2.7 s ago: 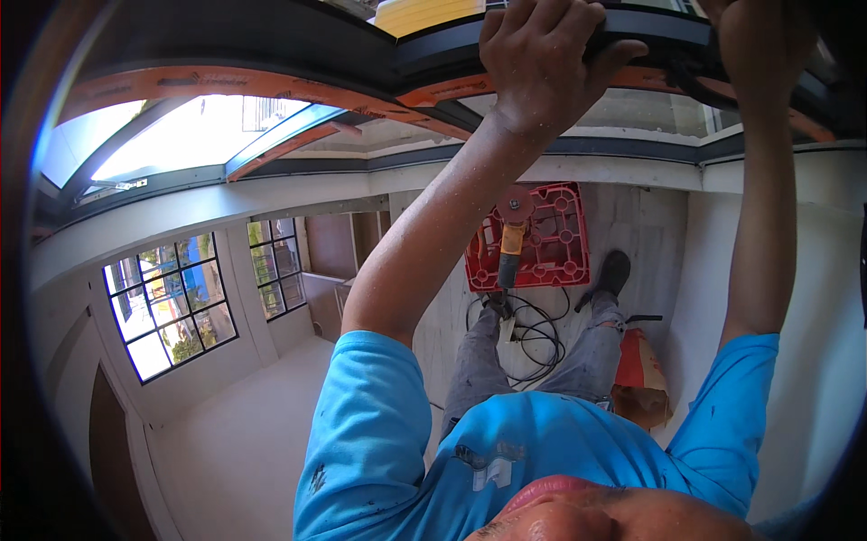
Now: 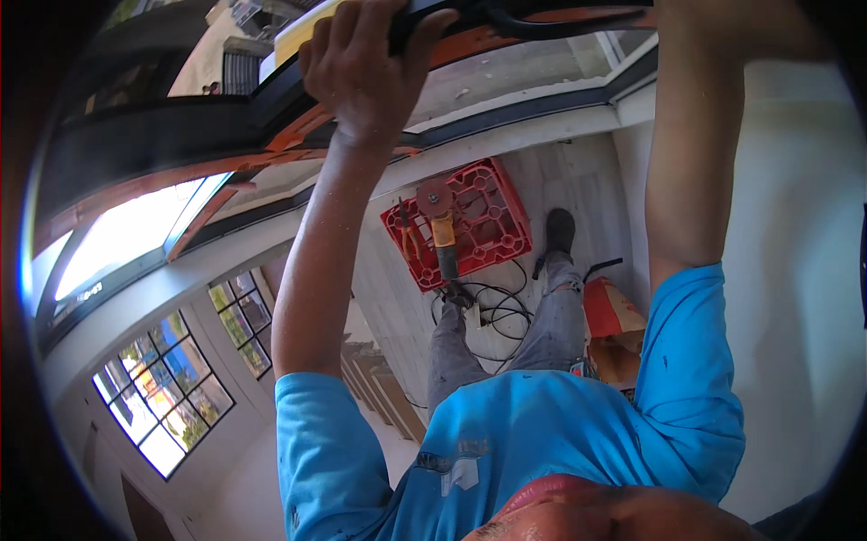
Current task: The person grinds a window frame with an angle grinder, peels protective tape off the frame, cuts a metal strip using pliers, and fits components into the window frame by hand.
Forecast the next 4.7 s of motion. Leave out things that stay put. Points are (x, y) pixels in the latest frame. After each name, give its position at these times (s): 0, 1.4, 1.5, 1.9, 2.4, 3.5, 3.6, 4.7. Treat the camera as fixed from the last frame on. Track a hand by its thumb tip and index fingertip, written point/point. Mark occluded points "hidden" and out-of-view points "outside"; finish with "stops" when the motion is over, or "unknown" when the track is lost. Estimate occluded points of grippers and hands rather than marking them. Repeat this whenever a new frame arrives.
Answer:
dark gray metal strip: (467, 7) (559, 91) (520, 189) (440, 355) (415, 368) (376, 345) (376, 346) (418, 386)
yellow and black angle grinder: (442, 231) (442, 231) (442, 231) (442, 231) (442, 231) (476, 211) (475, 211) (370, 316)
black and silver utility knife: hidden (722, 161) (707, 219) (506, 236) (411, 243) (393, 172) stops
left hand: (451, 14)/outside (420, 157)/(395, 130) (432, 229)/(417, 205) (442, 391)/(431, 398) (428, 394)/(429, 406) (377, 383)/(379, 385) (376, 384)/(377, 385) (381, 413)/(351, 368)

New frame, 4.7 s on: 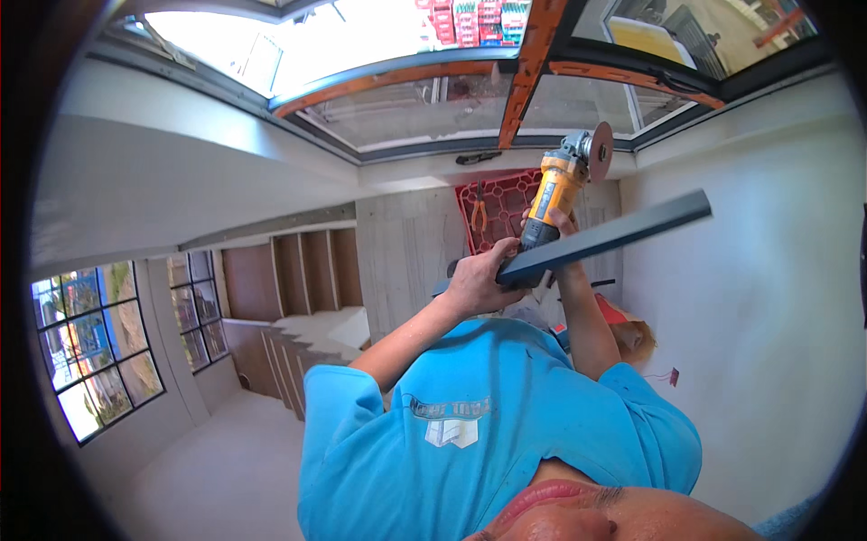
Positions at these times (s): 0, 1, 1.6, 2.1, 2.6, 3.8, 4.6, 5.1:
dark gray metal strip: (596, 239) (585, 184) (598, 187) (615, 198) (631, 221) (395, 78) stops
yellow and black angle grinder: (555, 193) (580, 184) (587, 185) (593, 193) (620, 205) (536, 192) (428, 131) (423, 127)
left hand: (524, 299)/(516, 242) (483, 257)/(513, 189) (490, 248)/(526, 193) (521, 244)/(548, 192) (528, 232)/(573, 189) (361, 93)/(366, 78) (372, 94)/(365, 85) (381, 95)/(376, 87)
right hand: (549, 212)/(539, 200) (592, 218)/(572, 181) (602, 221)/(585, 190) (607, 218)/(590, 197) (631, 222)/(611, 196) (531, 188)/(557, 170) (417, 130)/(450, 92) (411, 129)/(439, 93)

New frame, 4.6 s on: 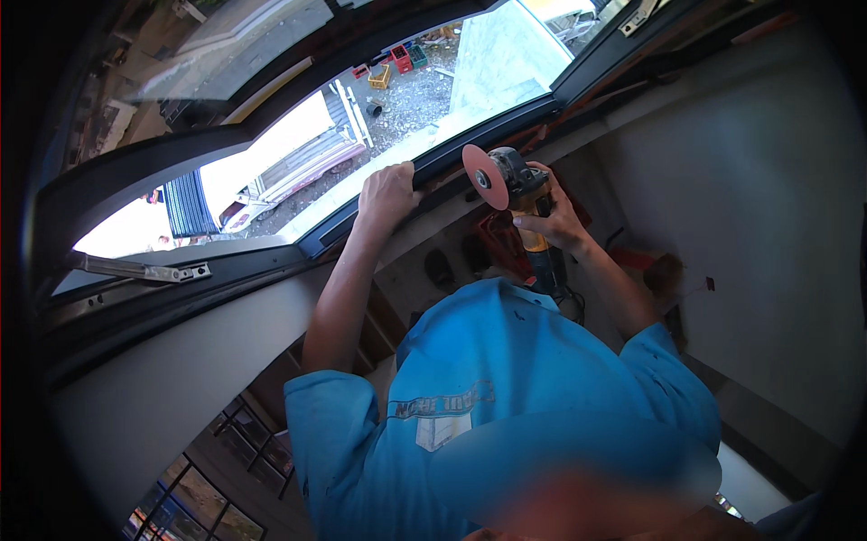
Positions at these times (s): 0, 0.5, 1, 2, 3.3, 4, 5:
dark gray metal strip: (433, 169) (440, 172) (445, 168) stops
left hand: (421, 191)/(404, 183) (433, 189)/(419, 181) (436, 187)/(422, 180) (438, 183)/(428, 182) (436, 191)/(425, 183) (434, 180)/(429, 177) (435, 190)/(425, 183)

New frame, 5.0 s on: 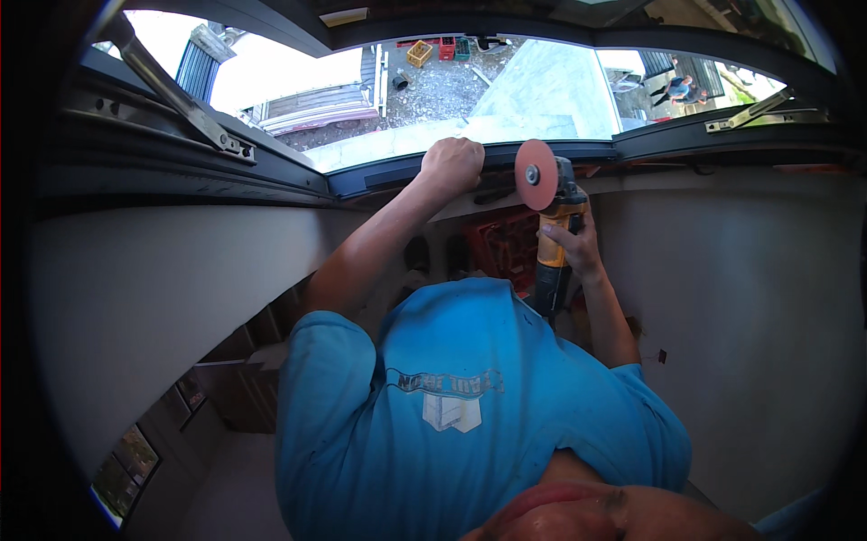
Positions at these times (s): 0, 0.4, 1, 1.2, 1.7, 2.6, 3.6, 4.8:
dark gray metal strip: (493, 158) (476, 161) (479, 162) (479, 162) (478, 161) (480, 160) (465, 152) (484, 167)
left hand: (474, 177)/(466, 166) (455, 176)/(451, 168) (457, 178)/(453, 169) (457, 177)/(453, 168) (456, 176)/(453, 169) (457, 177)/(454, 169) (446, 172)/(442, 158) (469, 179)/(487, 203)

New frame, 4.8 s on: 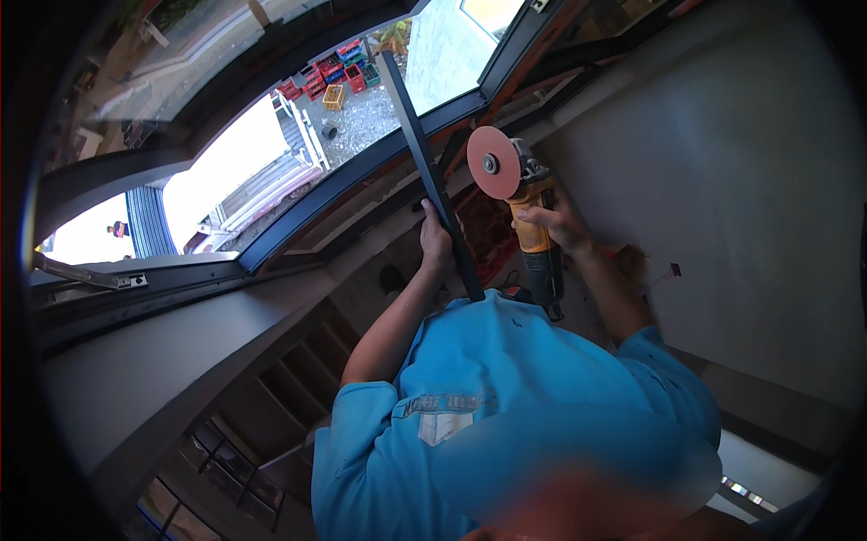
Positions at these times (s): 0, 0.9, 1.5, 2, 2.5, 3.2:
dark gray metal strip: (432, 183) (462, 181) (467, 182) (470, 183) (472, 181) (468, 173)
left hand: (424, 201)/(452, 215) (453, 199)/(485, 214) (459, 203)/(489, 221) (460, 204)/(493, 221) (460, 203)/(494, 220) (458, 193)/(489, 214)

